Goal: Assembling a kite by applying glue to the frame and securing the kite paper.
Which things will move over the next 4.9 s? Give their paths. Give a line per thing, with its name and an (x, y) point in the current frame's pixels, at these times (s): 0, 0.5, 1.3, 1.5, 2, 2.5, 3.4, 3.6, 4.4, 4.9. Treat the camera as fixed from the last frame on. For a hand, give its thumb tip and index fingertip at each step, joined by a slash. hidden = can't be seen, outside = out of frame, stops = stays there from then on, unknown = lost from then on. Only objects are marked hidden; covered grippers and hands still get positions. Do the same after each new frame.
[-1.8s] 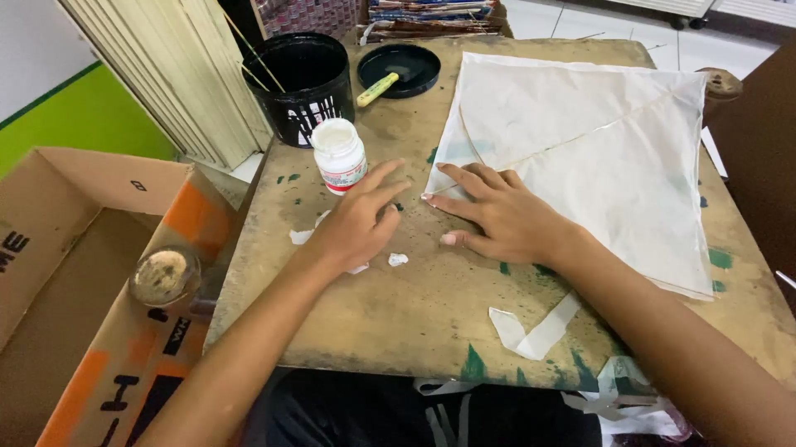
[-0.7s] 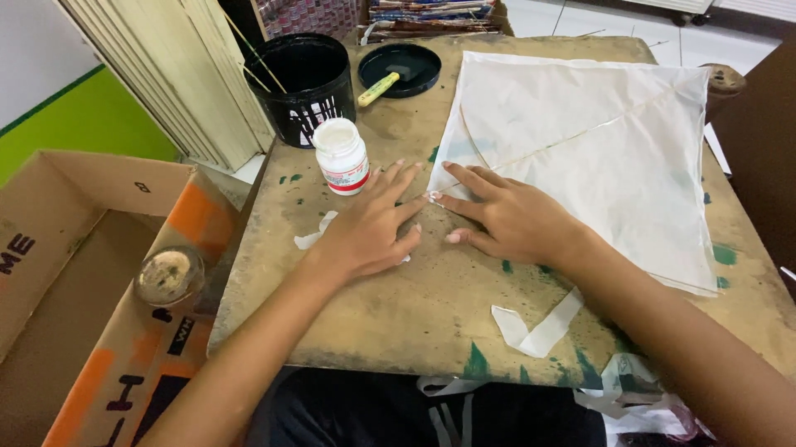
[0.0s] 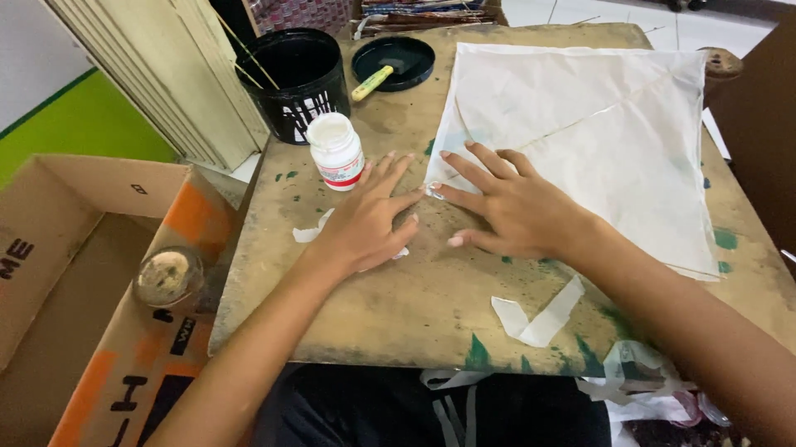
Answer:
left hand: (417, 220)/(423, 194) (414, 220)/(423, 193) (416, 221)/(423, 192) (420, 222)/(422, 193) (448, 231)/(422, 196) (439, 224)/(424, 192) (432, 218)/(410, 191) (433, 217)/(410, 190) (427, 211)/(404, 183) (413, 195)/(396, 176)
right hand: (450, 242)/(439, 191) (442, 243)/(437, 195) (513, 248)/(506, 218) (515, 246)/(504, 210) (489, 246)/(476, 207) (561, 266)/(530, 216) (511, 267)/(498, 215) (514, 277)/(504, 228) (574, 257)/(539, 213) (581, 256)/(535, 211)

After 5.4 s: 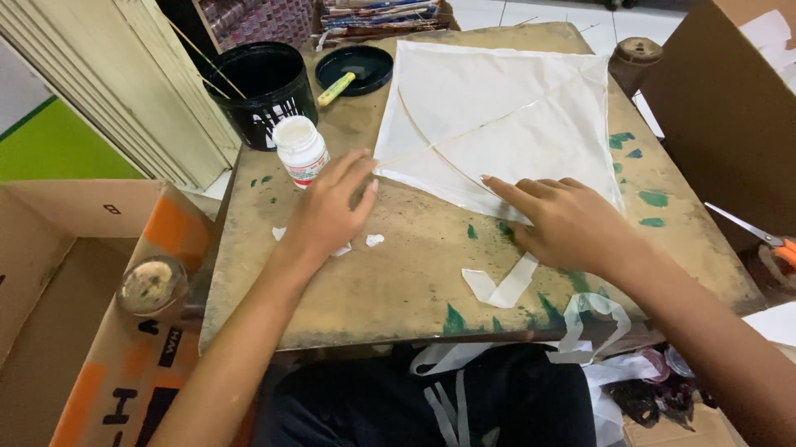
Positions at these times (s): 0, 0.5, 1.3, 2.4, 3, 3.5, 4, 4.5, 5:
left hand: (375, 184)/(379, 164) (357, 189)/(374, 163) (372, 199)/(394, 155) (383, 184)/(411, 170) (392, 186)/(411, 160) (395, 178)/(411, 151) (393, 176)/(413, 145) (462, 191)/(436, 140) (413, 181)/(381, 115)
right hand: (524, 229)/(489, 185) (481, 220)/(457, 170) (477, 222)/(456, 174) (498, 208)/(474, 173) (484, 205)/(472, 165) (496, 199)/(484, 158) (509, 201)/(503, 155) (514, 207)/(511, 152) (518, 206)/(517, 151)

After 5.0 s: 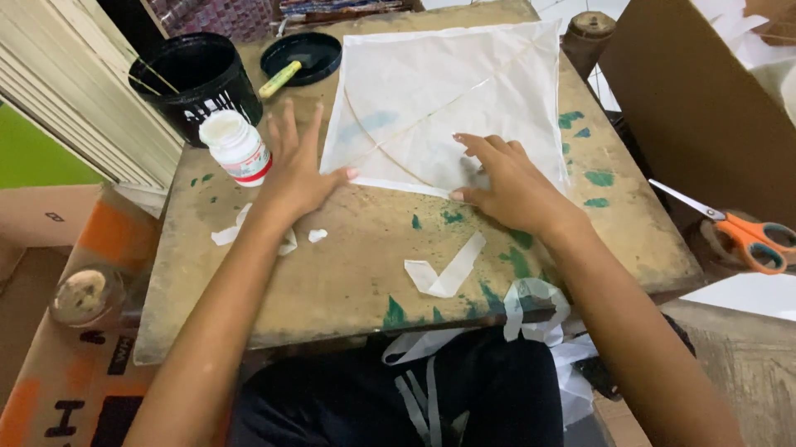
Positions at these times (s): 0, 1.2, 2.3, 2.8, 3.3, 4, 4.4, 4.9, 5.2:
white paper kite with bamboo frame: (451, 110) (450, 108) (466, 127) (465, 114) stops
white glue jar with red label: (236, 148) (236, 148) (236, 148) (236, 148) (240, 149) (252, 141) (286, 158) stops
left hand: (357, 174)/(318, 107) (447, 192)/(433, 144) (370, 159)/(355, 116) (320, 155)/(319, 114) (218, 155)/(203, 120) (246, 154)/(217, 114) (280, 179)/(274, 134) (277, 182)/(269, 137) (283, 185)/(279, 141)
right hand: (460, 196)/(457, 138) (464, 197)/(464, 148) (459, 201)/(436, 149) (403, 176)/(386, 133) (277, 145)/(259, 105) (280, 160)/(258, 119) (338, 185)/(297, 159) (337, 190)/(296, 165) (333, 200)/(299, 181)

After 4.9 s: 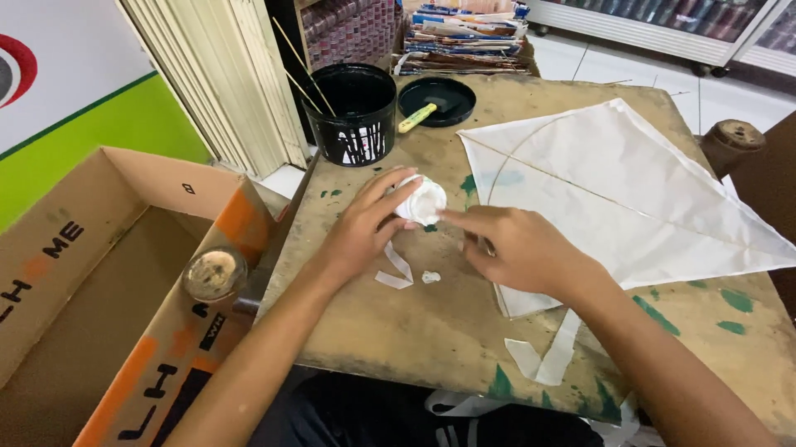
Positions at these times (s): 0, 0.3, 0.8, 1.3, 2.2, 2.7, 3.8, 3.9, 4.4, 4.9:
white glue jar with red label: (419, 200) (422, 205) (396, 186) stops
left hand: (412, 222)/(421, 181) (416, 226)/(429, 187) (399, 203)/(381, 158) (415, 204)/(415, 184) (501, 231)/(521, 226) (494, 233)/(512, 224) (492, 232)/(501, 224) stops
right hand: (469, 245)/(436, 211) (461, 254)/(432, 226) (489, 196)/(462, 174) (498, 281)/(483, 210) (577, 304)/(556, 238) (561, 300)/(544, 247) (523, 296)/(527, 263) (533, 308)/(540, 278) (507, 290)/(518, 247) (550, 339)/(552, 301)

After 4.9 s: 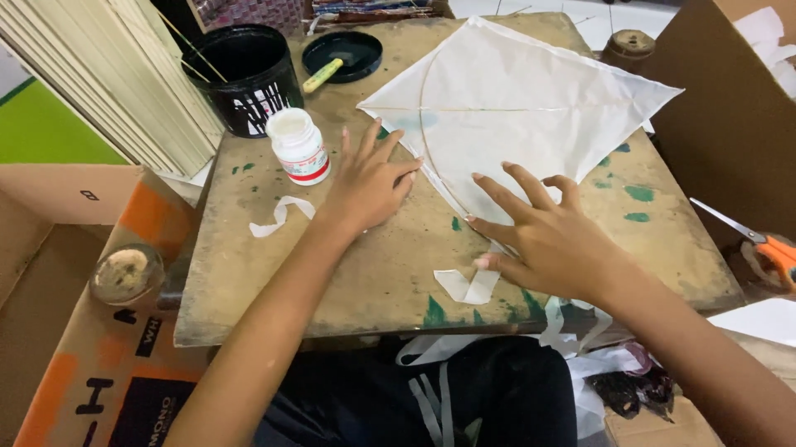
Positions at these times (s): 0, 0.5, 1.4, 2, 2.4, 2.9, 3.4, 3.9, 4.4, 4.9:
white paper kite with bamboo frame: (505, 115) (496, 114) (492, 108) (489, 103) (488, 104) (482, 101) (483, 105) (488, 105) (492, 117) (482, 109)
left hand: (411, 175)/(418, 168) (413, 175)/(418, 161) (443, 181)/(453, 166) (452, 171)/(464, 156) (451, 167)/(467, 143) (462, 173)/(468, 137) (465, 172)/(465, 125) (453, 164)/(454, 121) (408, 145)/(411, 106) (267, 154)/(258, 110)
right hand: (475, 262)/(477, 228) (504, 237)/(477, 191) (515, 216)/(499, 176) (518, 204)/(503, 173) (511, 207)/(509, 166) (530, 193)/(524, 164) (546, 185)/(537, 160) (555, 190)/(540, 151) (486, 199)/(463, 158) (338, 141)/(318, 109)

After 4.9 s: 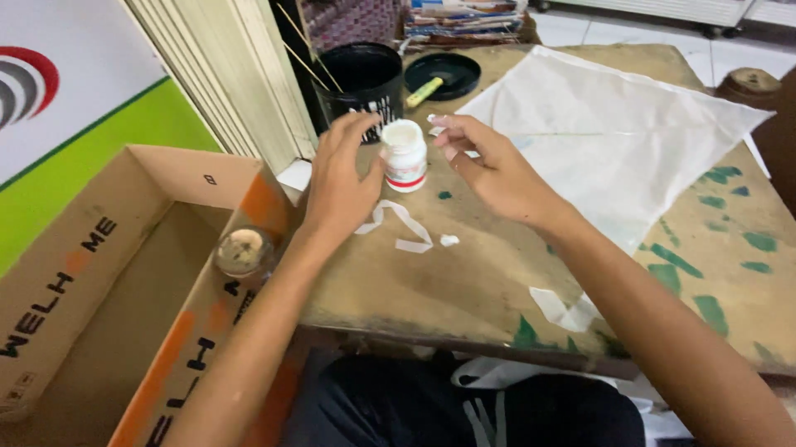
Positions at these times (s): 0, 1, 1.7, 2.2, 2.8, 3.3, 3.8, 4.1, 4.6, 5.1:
white glue jar with red label: (403, 155) (440, 165) (437, 175) (435, 171) (407, 162) stops
left hand: (381, 158)/(382, 119) (437, 189)/(440, 140) (434, 199)/(442, 156) (430, 196)/(436, 151) (410, 170)/(366, 107) (541, 235)/(549, 214) (534, 235)/(544, 215) (533, 234)/(538, 212) (530, 232)/(536, 212) (532, 234)/(531, 219)
right hand: (451, 153)/(436, 122) (495, 190)/(472, 161) (477, 212)/(453, 194) (483, 201)/(455, 181) (523, 163)/(512, 134) (600, 240)/(580, 224) (608, 261)/(574, 247) (613, 269)/(571, 258) (627, 276)/(592, 254) (628, 297)/(602, 277)

